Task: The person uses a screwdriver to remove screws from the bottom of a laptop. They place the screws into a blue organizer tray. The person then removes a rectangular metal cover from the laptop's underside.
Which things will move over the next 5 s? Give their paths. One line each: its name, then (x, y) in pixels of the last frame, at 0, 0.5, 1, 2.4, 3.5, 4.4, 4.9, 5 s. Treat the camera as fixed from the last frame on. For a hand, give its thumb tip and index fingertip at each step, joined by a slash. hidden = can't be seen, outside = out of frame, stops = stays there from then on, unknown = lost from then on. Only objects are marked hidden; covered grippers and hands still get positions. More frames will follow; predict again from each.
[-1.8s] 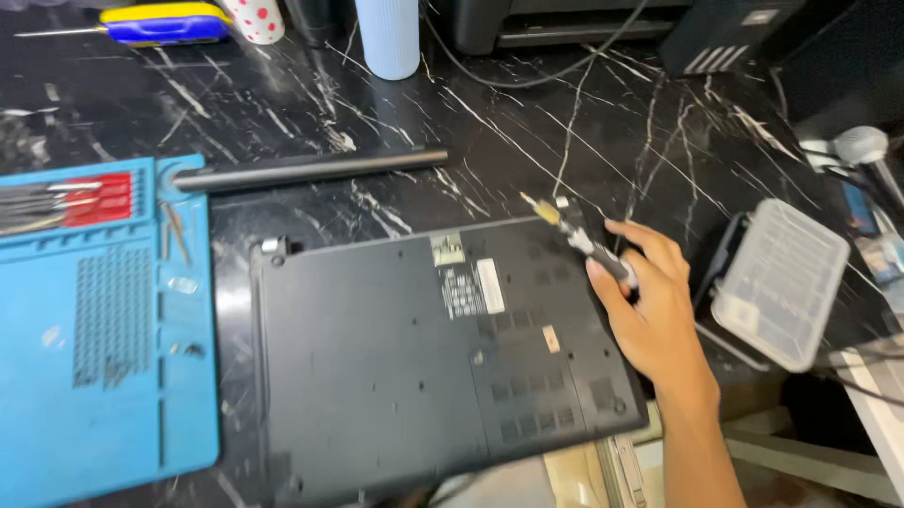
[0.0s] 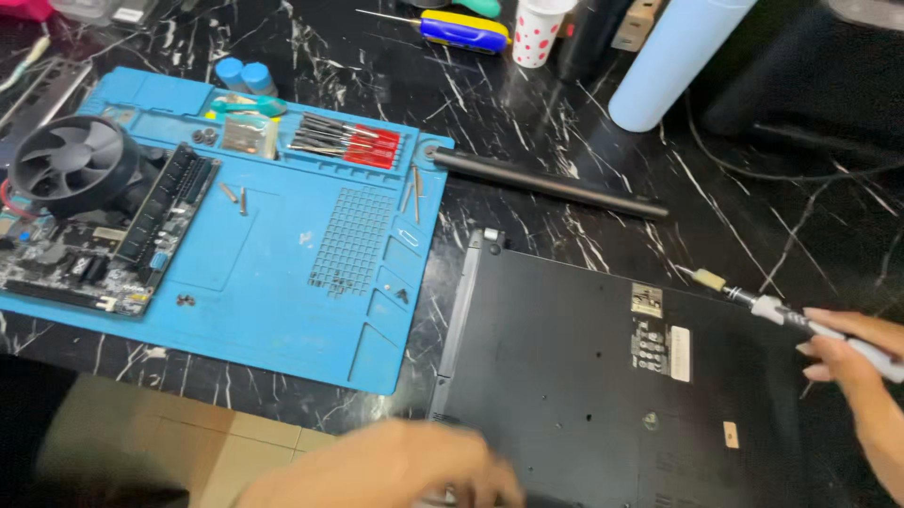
black and white precision screwdriver: (794, 319) (574, 206) (537, 204) (497, 184) (490, 168) (501, 178) (493, 182) (489, 189)
left hand: outside/(514, 504) (489, 275)/(453, 186) (480, 273)/(465, 203) (498, 274)/(489, 218) (487, 275)/(471, 213) (484, 277)/(457, 201) stops
right hand: (813, 333)/(810, 310) (580, 208)/(596, 193) (540, 202)/(554, 180) (465, 194)/(490, 164) (463, 200)/(483, 162) (480, 210)/(492, 165) (475, 201)/(495, 176) (493, 190)/(481, 178)

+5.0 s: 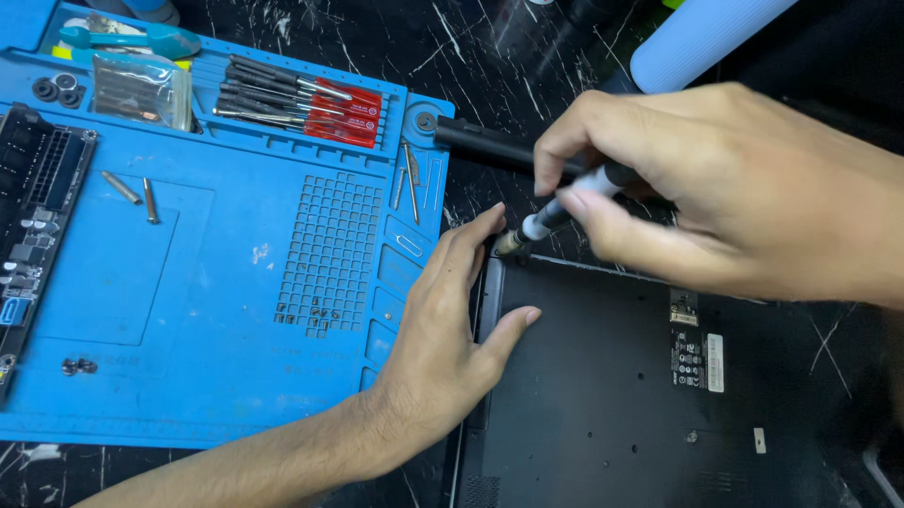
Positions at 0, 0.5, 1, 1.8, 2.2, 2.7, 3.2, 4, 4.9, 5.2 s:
black and white precision screwdriver: (568, 203) (566, 206) (579, 196) (577, 205) (577, 222) (588, 212) (625, 198) (530, 213) (510, 213) (588, 195)
tiny black screw: hidden hidden hidden hidden hidden hidden (503, 246) (264, 265) (282, 282) hidden
left hand: (535, 309)/(501, 211) (535, 309)/(503, 210) (533, 310)/(498, 209) (529, 299)/(500, 210) (527, 301)/(502, 218) (527, 298)/(503, 218) (517, 289)/(503, 215) (253, 265)/(256, 261) (271, 288)/(279, 280) (258, 277)/(279, 268)
right hand: (578, 208)/(551, 185) (563, 213)/(561, 186) (565, 204)/(584, 175) (589, 218)/(580, 168) (598, 224)/(582, 208) (581, 233)/(594, 182) (631, 232)/(647, 176) (551, 211)/(590, 178) (523, 213)/(559, 183) (612, 181)/(650, 155)

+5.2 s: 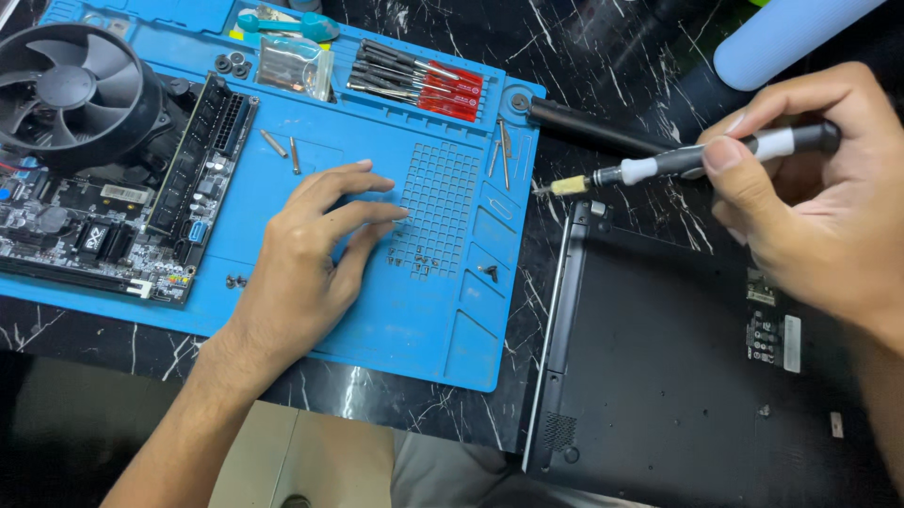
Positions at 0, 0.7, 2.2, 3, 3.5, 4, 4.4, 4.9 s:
black and white precision screwdriver: (688, 158) (705, 177) (668, 145) (683, 138) (676, 150) stops
left hand: (385, 221)/(402, 215) (575, 257)/(590, 174) (552, 189)/(619, 144) (606, 277)/(607, 151) (603, 272)/(607, 156) (604, 270)/(611, 158) stops
right hand: (714, 144)/(753, 120) (715, 161)/(742, 148) (636, 146)/(661, 127) (659, 146)/(683, 127) (699, 145)/(684, 132) (733, 188)/(682, 128) (671, 148)/(677, 127) (672, 171)/(687, 120)

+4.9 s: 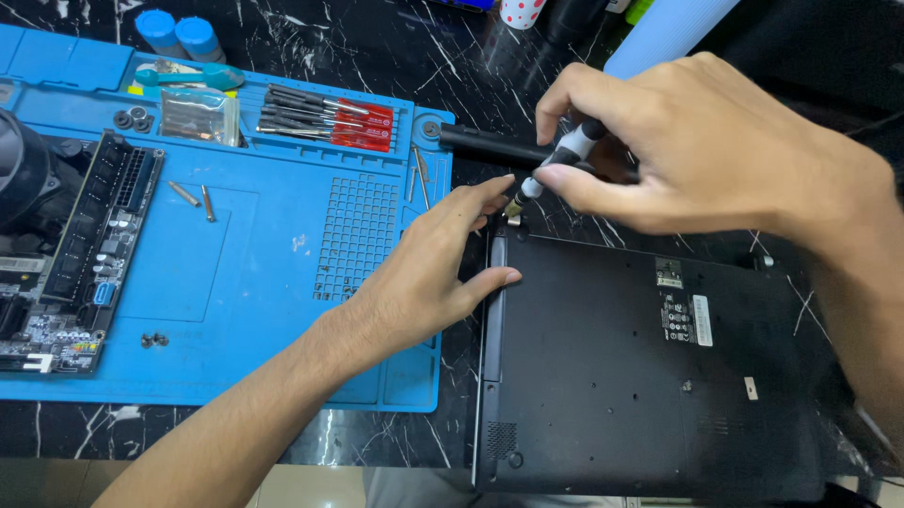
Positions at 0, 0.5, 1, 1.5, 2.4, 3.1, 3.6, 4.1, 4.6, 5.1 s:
black and white precision screwdriver: (559, 159) (567, 158) (596, 158) (460, 184) (544, 178) (776, 237) (756, 251) (752, 236) (751, 211) (750, 206)
tiny black screw: hidden hidden (492, 215) (322, 250) (324, 254) hidden hidden hidden hidden hidden
left hand: (520, 278)/(511, 178) (521, 276)/(512, 178) (484, 215)/(499, 181) (313, 246)/(320, 215) (265, 265)/(320, 234) (613, 265)/(669, 250) (664, 319)/(629, 219) (666, 314)/(631, 221) (666, 312)/(631, 218) (663, 303)/(630, 223)
right hand: (555, 181)/(563, 135) (562, 189)/(570, 144) (591, 180)/(614, 137) (459, 190)/(485, 160) (544, 182)/(577, 159) (784, 226)/(834, 210) (759, 245)/(807, 227) (736, 246)/(777, 228) (744, 219)/(785, 208) (746, 211)/(780, 186)

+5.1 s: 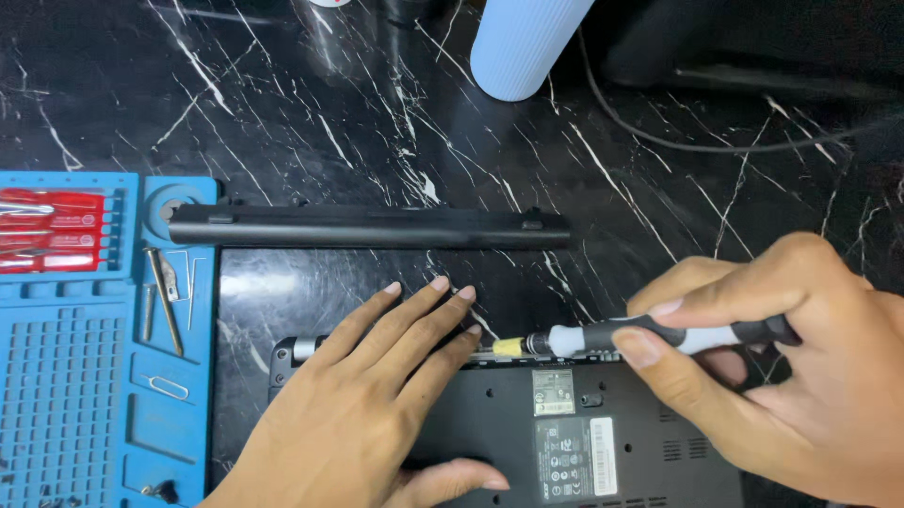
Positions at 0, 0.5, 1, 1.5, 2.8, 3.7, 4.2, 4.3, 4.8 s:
black and white precision screwdriver: (636, 333) (755, 386) (767, 409) (712, 413) (767, 429) (750, 459) (777, 430) (780, 433) (797, 449)
left hand: (509, 483)/(480, 328) (509, 476)/(483, 327) (546, 469)/(526, 328) (588, 493)/(566, 351) (789, 494)/(778, 409) (767, 465)/(792, 465) (794, 484)/(710, 423) (791, 459)/(791, 442) (790, 491)/(777, 499)
right hand: (630, 340)/(682, 302) (745, 361)/(754, 400) (752, 391)/(821, 411) (658, 428)/(812, 430) (832, 425)/(751, 332) (808, 449)/(757, 293) (870, 417)/(795, 283) (819, 427)/(753, 295) (867, 410)/(795, 271)

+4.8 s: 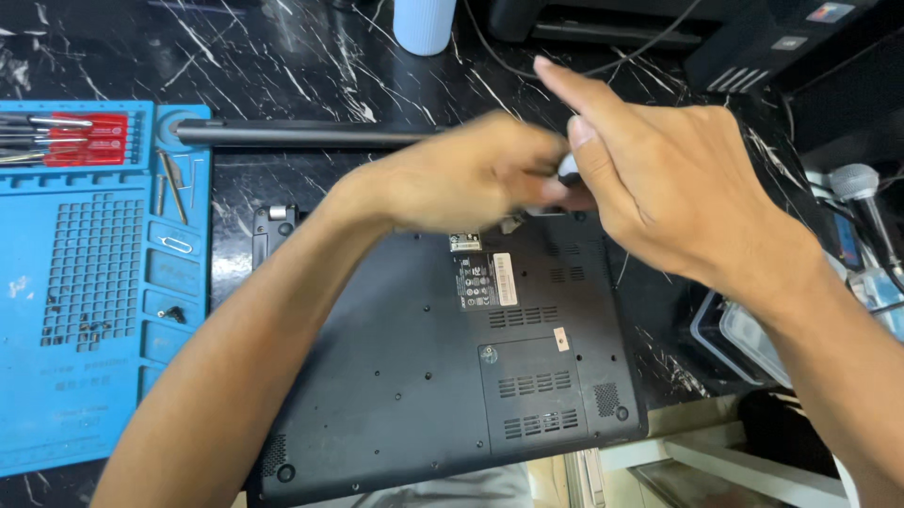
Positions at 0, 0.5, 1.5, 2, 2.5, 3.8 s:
black and white precision screwdriver: (568, 171) (546, 178) (455, 127) (74, 187) (168, 193) (540, 167)
tiny black screw: hidden hidden (307, 211) outside (58, 295) hidden
left hand: (563, 189)/(567, 209) (564, 199)/(571, 166) (301, 210)/(300, 214) outside (59, 299)/(46, 280) (383, 242)/(427, 200)
right hand: (589, 130)/(547, 67) (563, 133)/(519, 68) (446, 82)/(494, 83) (46, 162)/(82, 139) (151, 175)/(188, 161) (533, 143)/(583, 121)

